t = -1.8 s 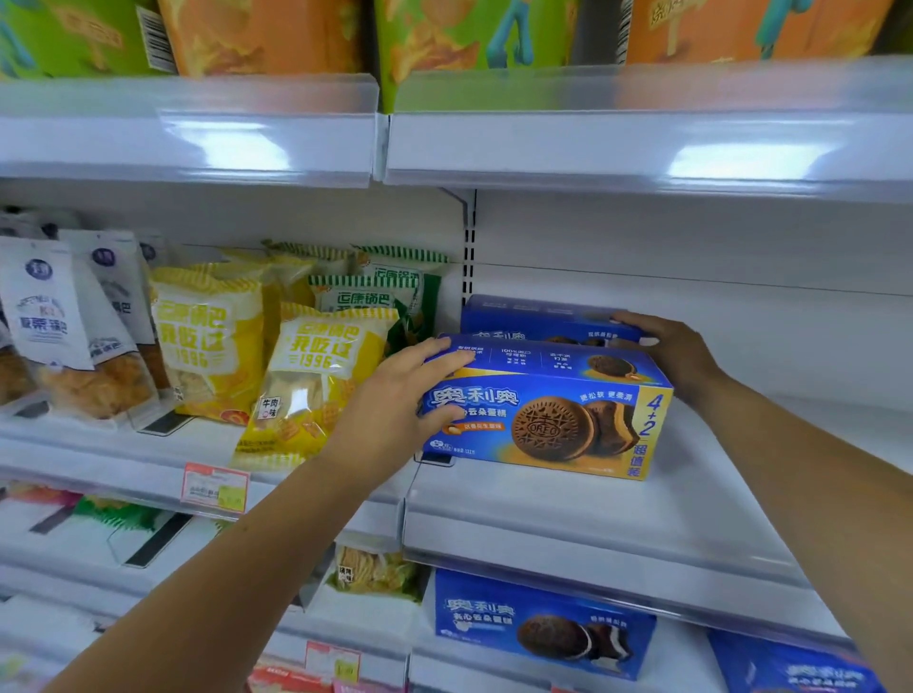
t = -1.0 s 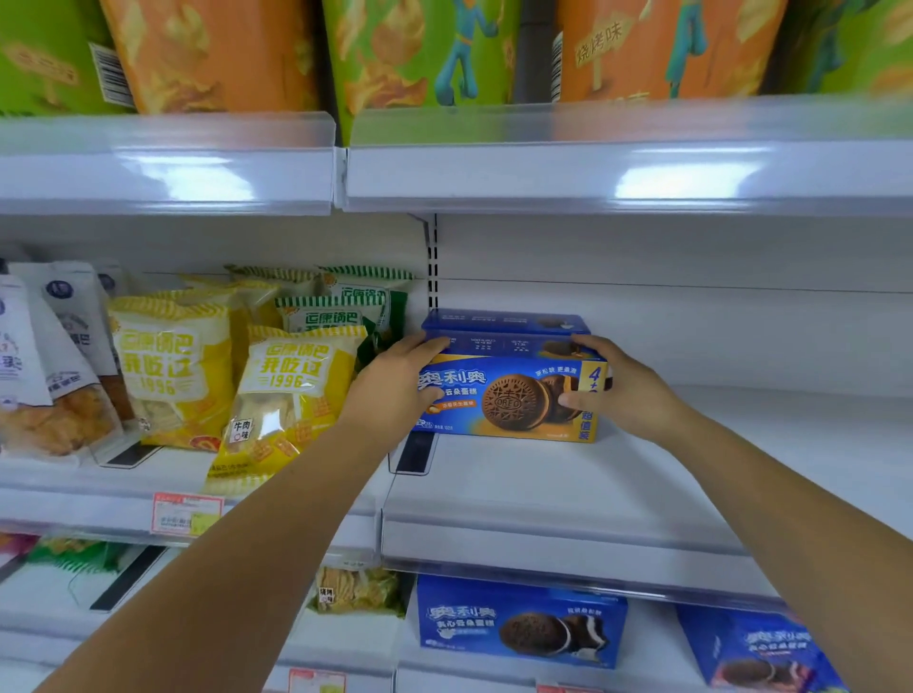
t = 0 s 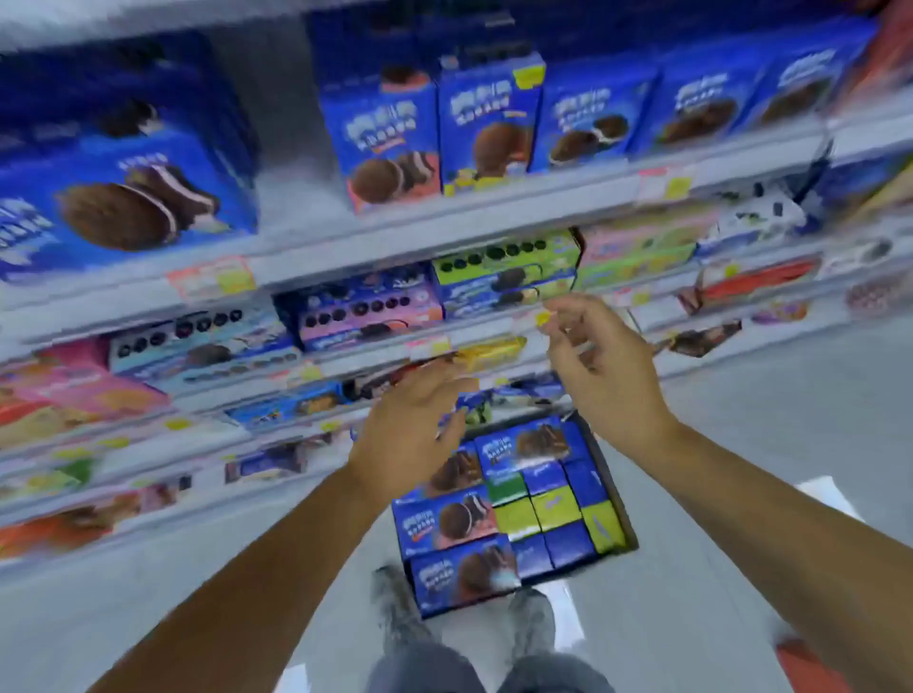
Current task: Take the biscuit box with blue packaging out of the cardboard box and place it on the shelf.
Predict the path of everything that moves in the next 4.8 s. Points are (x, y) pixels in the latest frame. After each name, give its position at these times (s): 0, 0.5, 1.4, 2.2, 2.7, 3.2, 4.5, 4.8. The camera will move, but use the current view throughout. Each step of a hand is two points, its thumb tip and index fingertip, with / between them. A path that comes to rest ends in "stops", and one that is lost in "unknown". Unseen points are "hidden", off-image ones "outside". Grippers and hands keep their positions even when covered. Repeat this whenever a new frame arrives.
blue chocolate Oreo box: (524, 446) (524, 446) (536, 443) (386, 484) (375, 488) (392, 486) hidden hidden
blue chocolate Oreo box: (442, 473) (442, 473) (442, 473) (440, 473) (442, 477) (467, 478) (426, 211) outside
left hand: (460, 412)/(472, 386) (491, 508)/(475, 494) (508, 475)/(478, 450) (365, 507)/(362, 493) (357, 509)/(350, 499) (376, 503)/(367, 494) unknown
right hand: (554, 335)/(544, 308) (559, 471)/(564, 452) (569, 449)/(579, 429) (454, 477)/(468, 442) (460, 479)/(472, 448) (487, 484)/(500, 457) (533, 236)/(584, 36) outside

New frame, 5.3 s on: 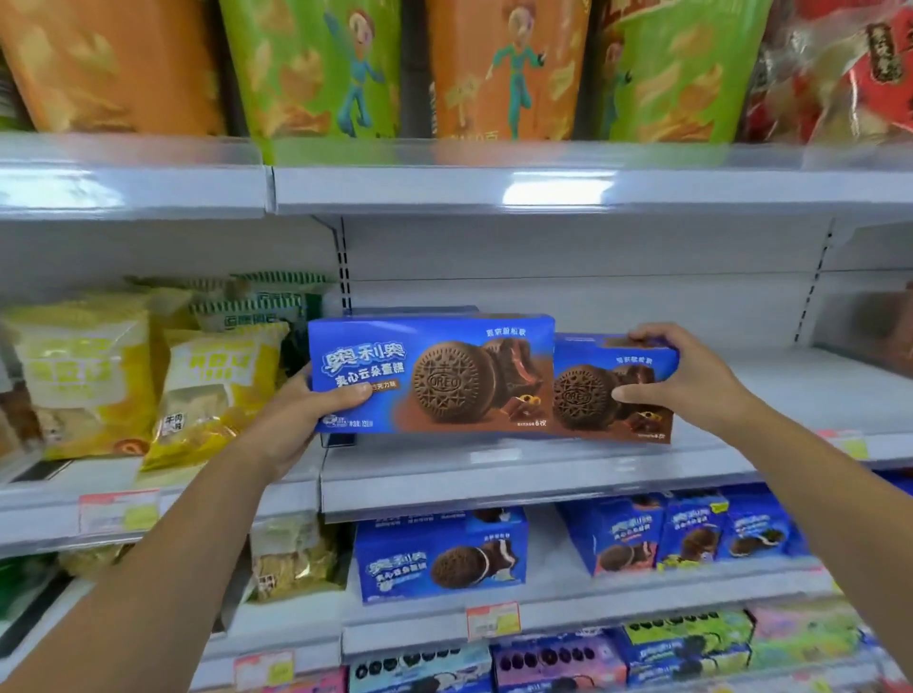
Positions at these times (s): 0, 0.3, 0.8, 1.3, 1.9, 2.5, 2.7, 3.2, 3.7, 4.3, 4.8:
blue chocolate Oreo box: (432, 376) (451, 399) (453, 414) (387, 421) (399, 390) (417, 326) (423, 315) (415, 294) (406, 285) stops
blue chocolate Oreo box: (578, 389) (579, 382) (550, 383) (490, 386) (459, 394) (427, 403) (427, 403) (427, 403) (427, 403) (427, 403) (421, 398)
left hand: (377, 400)/(368, 366) (392, 421)/(381, 376) (394, 453)/(370, 391) (322, 467)/(298, 406) (331, 429)/(312, 375) (354, 360)/(329, 320) (364, 332)/(345, 308) (362, 314)/(349, 294) (358, 299)/(347, 286) (351, 345)/(347, 333) (367, 381)/(344, 334)
right hand: (613, 400)/(627, 343) (616, 394)/(619, 345) (580, 369)/(579, 343) (535, 357)/(524, 337) (521, 372)/(514, 347) (490, 355)/(493, 321) (483, 340)/(486, 313) (469, 315)/(480, 298) (451, 304)/(458, 293) (485, 324)/(490, 325) (460, 385)/(473, 337)

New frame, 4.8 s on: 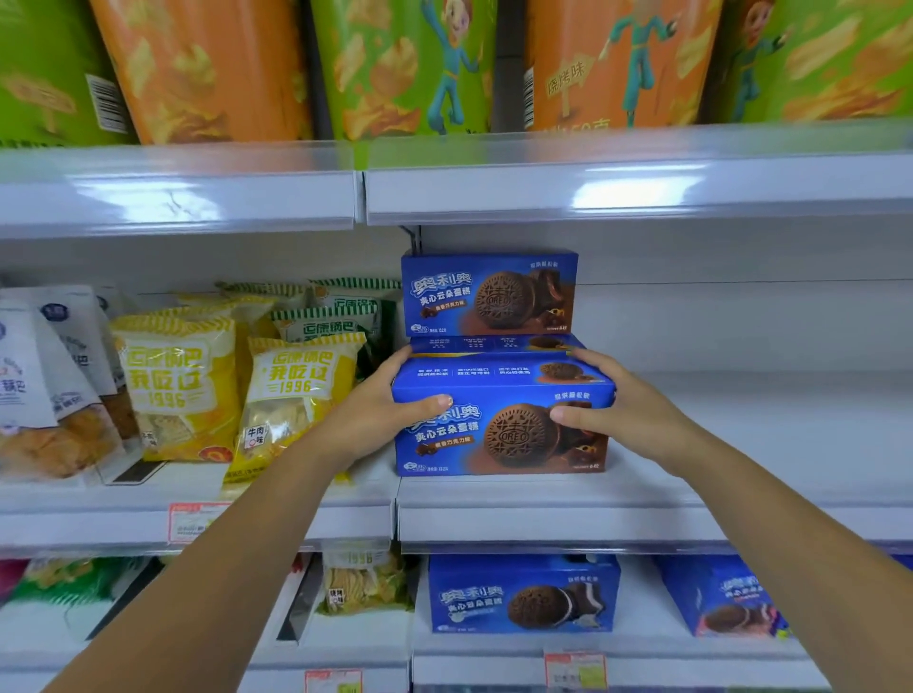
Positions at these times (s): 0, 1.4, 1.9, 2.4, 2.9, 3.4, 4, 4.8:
blue strawberry Oreo box: hidden outside outside outside outside outside outside (757, 386)
left hand: (449, 401)/(424, 347) outside outside outside outside outside outside/(800, 668) (739, 424)/(674, 383)
right hand: (553, 411)/(565, 354) outside outside outside outside outside outside outside

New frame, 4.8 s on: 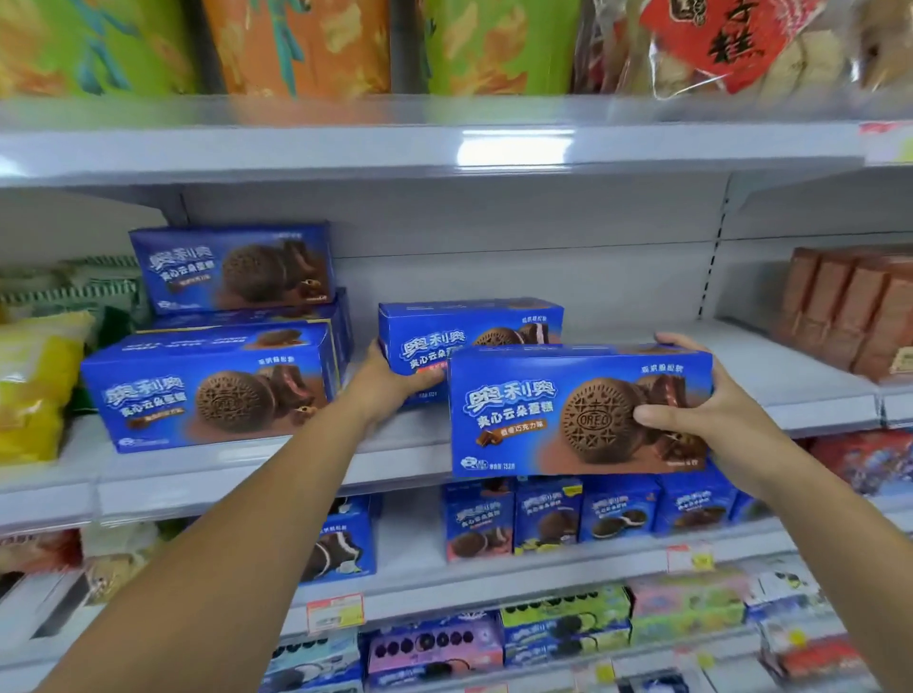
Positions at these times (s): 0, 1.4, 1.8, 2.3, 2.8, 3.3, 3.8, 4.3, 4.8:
blue strawberry Oreo box: (471, 340) (432, 300) (411, 287) stops
blue chocolate Oreo box: (582, 412) (433, 362) (424, 339) (422, 340) (422, 326) stops
left hand: (445, 374)/(410, 343) (341, 363)/(317, 306) (341, 362)/(318, 307) (341, 366)/(318, 308) (452, 447)/(437, 421) outside outside outside outside
right hand: (643, 431)/(646, 339) (475, 365)/(472, 302) (462, 341)/(456, 292) (453, 343)/(457, 297) (529, 400)/(518, 371) outside outside outside outside

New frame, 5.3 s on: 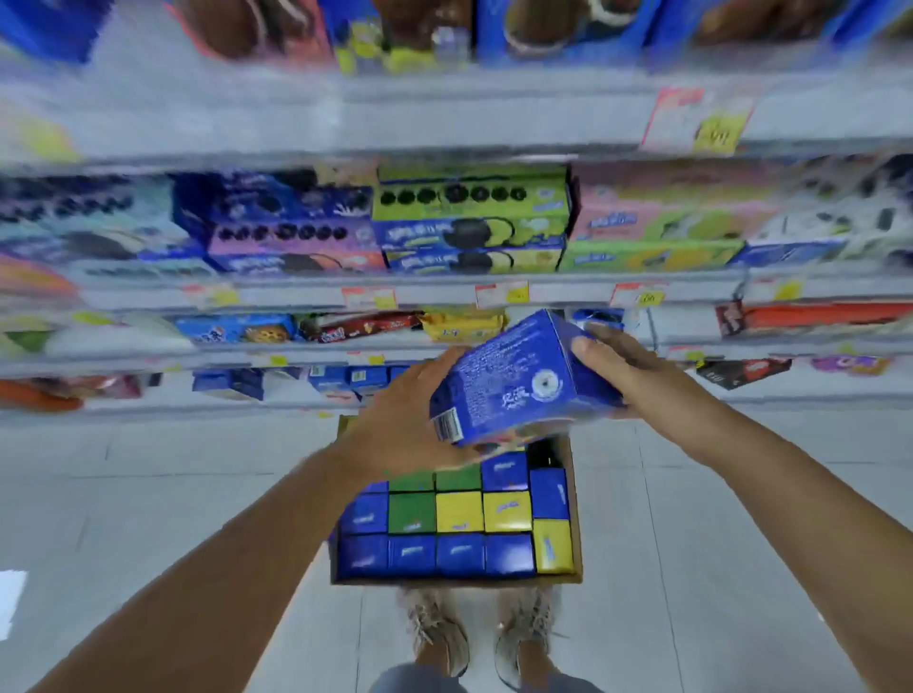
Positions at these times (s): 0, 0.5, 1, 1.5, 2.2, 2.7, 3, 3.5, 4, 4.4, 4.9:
blue Minions Oreo box: (549, 493) (549, 493) (549, 493) (549, 493) (549, 493) (549, 493) (549, 493) (549, 493) (549, 493) (549, 493) (540, 473)

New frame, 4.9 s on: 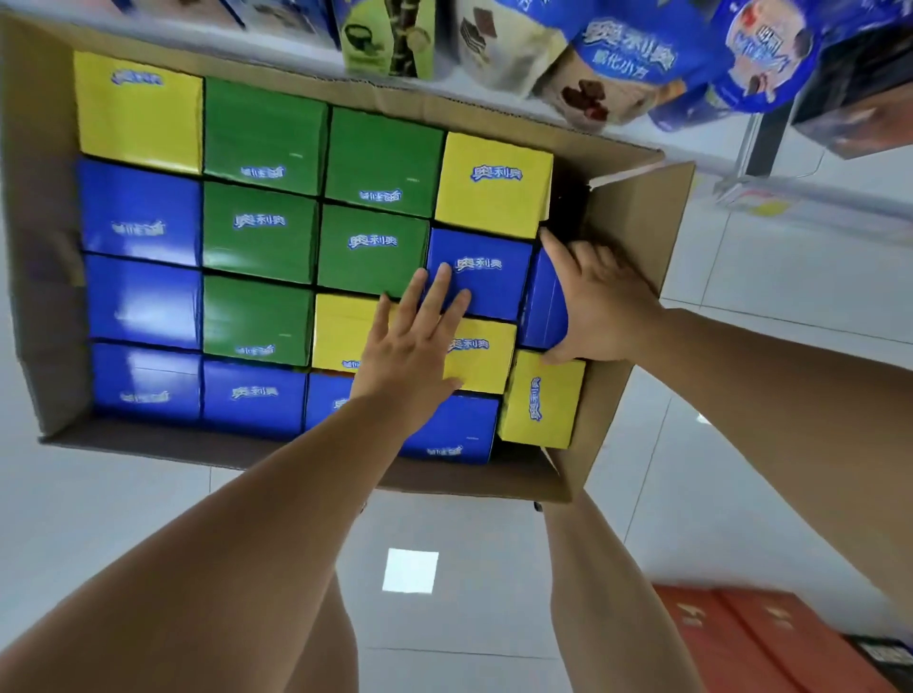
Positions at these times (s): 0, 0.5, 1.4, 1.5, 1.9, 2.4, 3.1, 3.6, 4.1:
left hand: (464, 371)/(459, 279) (612, 583)/outside unknown

